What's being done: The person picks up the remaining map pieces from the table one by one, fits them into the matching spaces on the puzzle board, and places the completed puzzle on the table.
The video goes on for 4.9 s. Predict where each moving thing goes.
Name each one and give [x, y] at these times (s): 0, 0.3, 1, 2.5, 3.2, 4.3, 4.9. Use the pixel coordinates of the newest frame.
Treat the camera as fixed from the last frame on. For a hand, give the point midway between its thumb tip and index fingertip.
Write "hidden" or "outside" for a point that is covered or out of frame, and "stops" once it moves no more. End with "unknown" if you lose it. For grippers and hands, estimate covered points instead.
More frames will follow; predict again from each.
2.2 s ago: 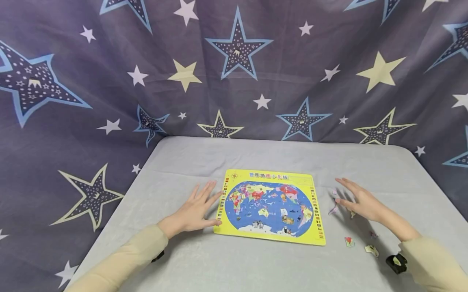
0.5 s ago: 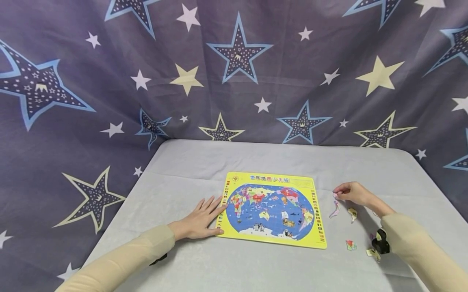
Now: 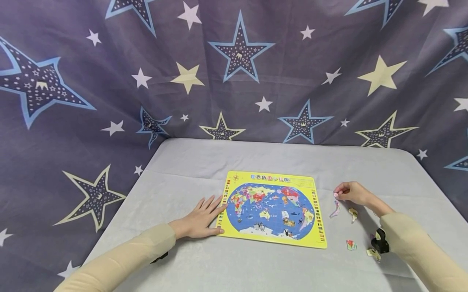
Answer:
small pale pink map piece: [336, 195] [336, 195] [326, 191] [284, 188] [280, 190] stops
right hand: [329, 195] [330, 194] [322, 190] [280, 187] [275, 188] stops

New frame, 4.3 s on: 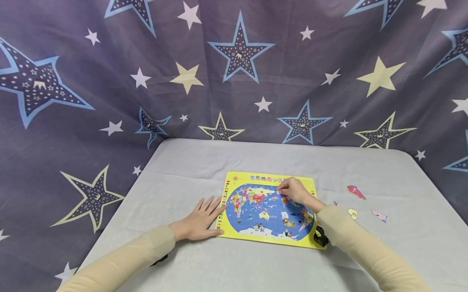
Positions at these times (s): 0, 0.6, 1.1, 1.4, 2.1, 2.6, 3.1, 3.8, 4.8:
right hand: [273, 189] [273, 190] [273, 190] [274, 190] [279, 189] [292, 187] [307, 189] [332, 187] [344, 188]

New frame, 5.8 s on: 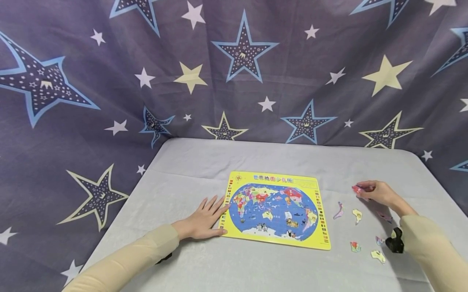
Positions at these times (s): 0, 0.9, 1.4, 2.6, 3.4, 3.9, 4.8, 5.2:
large red map piece: [359, 191] [359, 189] [359, 189] [337, 186] [316, 185] [306, 185] [294, 190] [293, 191]
right hand: [351, 190] [352, 190] [352, 189] [330, 183] [310, 183] [299, 183] [288, 187] [285, 187]

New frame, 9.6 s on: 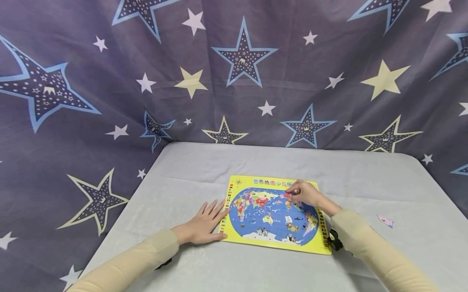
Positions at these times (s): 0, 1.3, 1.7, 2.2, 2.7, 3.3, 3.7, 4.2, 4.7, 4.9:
right hand: [282, 195] [305, 198] [319, 200] [340, 202] [358, 206] [376, 217] stops

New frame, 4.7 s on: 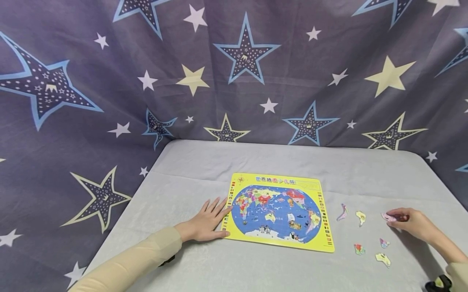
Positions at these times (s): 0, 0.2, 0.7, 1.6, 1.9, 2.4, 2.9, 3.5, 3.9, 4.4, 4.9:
wide pink map piece: [390, 218] [390, 218] [389, 218] [388, 219] [385, 218] [371, 211] [344, 204] [325, 198] [319, 197] [309, 197] [304, 198]
right hand: [381, 218] [381, 218] [381, 218] [382, 220] [378, 218] [363, 211] [338, 202] [320, 197] [313, 195] [306, 195] [301, 197]

